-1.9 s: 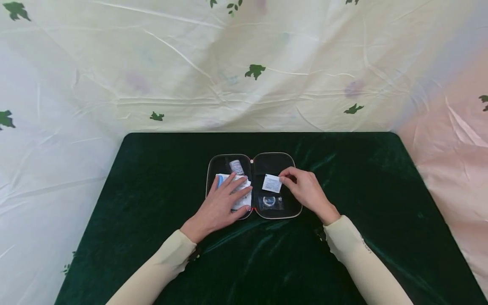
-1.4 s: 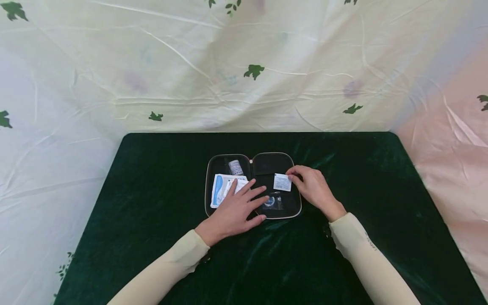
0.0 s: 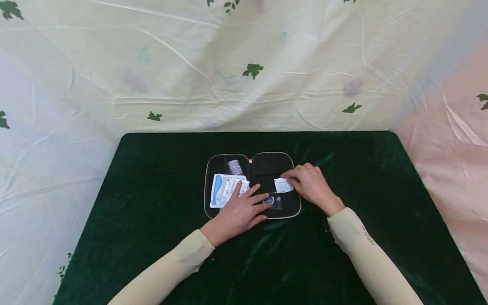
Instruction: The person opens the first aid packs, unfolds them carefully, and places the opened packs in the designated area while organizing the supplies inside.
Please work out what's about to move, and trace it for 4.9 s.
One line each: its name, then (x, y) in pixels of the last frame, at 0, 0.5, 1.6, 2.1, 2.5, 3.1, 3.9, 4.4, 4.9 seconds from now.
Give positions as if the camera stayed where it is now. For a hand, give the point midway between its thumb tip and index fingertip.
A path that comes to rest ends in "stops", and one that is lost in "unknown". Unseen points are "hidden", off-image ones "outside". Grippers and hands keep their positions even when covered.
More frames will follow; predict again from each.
small white wipe sachet: (283, 186) (284, 193) (286, 203) stops
right hand: (285, 178) (285, 187) (288, 194) (288, 188) (282, 187) (265, 185) (242, 186) stops

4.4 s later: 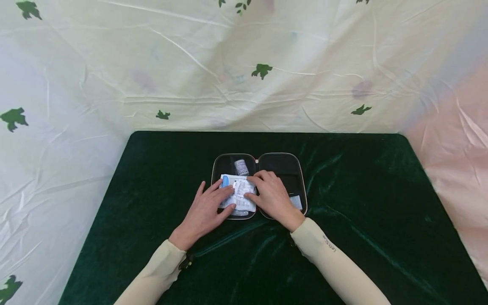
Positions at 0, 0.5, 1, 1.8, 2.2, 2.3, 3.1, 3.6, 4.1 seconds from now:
small white printed sachet: (244, 187) (246, 187) (251, 183) (264, 179) (273, 176) (276, 177) (273, 182) stops
right hand: (247, 187) (248, 186) (252, 183) (267, 175) (277, 173) (279, 174) (276, 178) (276, 182) (274, 189)

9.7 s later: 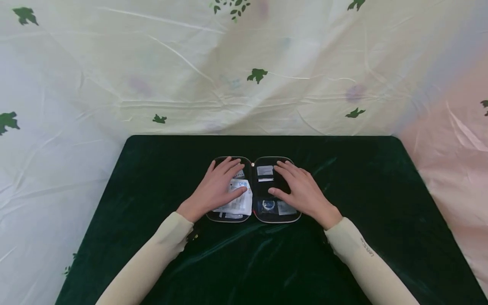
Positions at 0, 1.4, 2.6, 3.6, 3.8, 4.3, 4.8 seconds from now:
small white printed sachet: (239, 187) (238, 187) (271, 192) (269, 186) stops
left hand: (246, 177) (237, 192) (267, 184) (267, 198) stops
right hand: (273, 178) (265, 189) (281, 188) (277, 180) stops

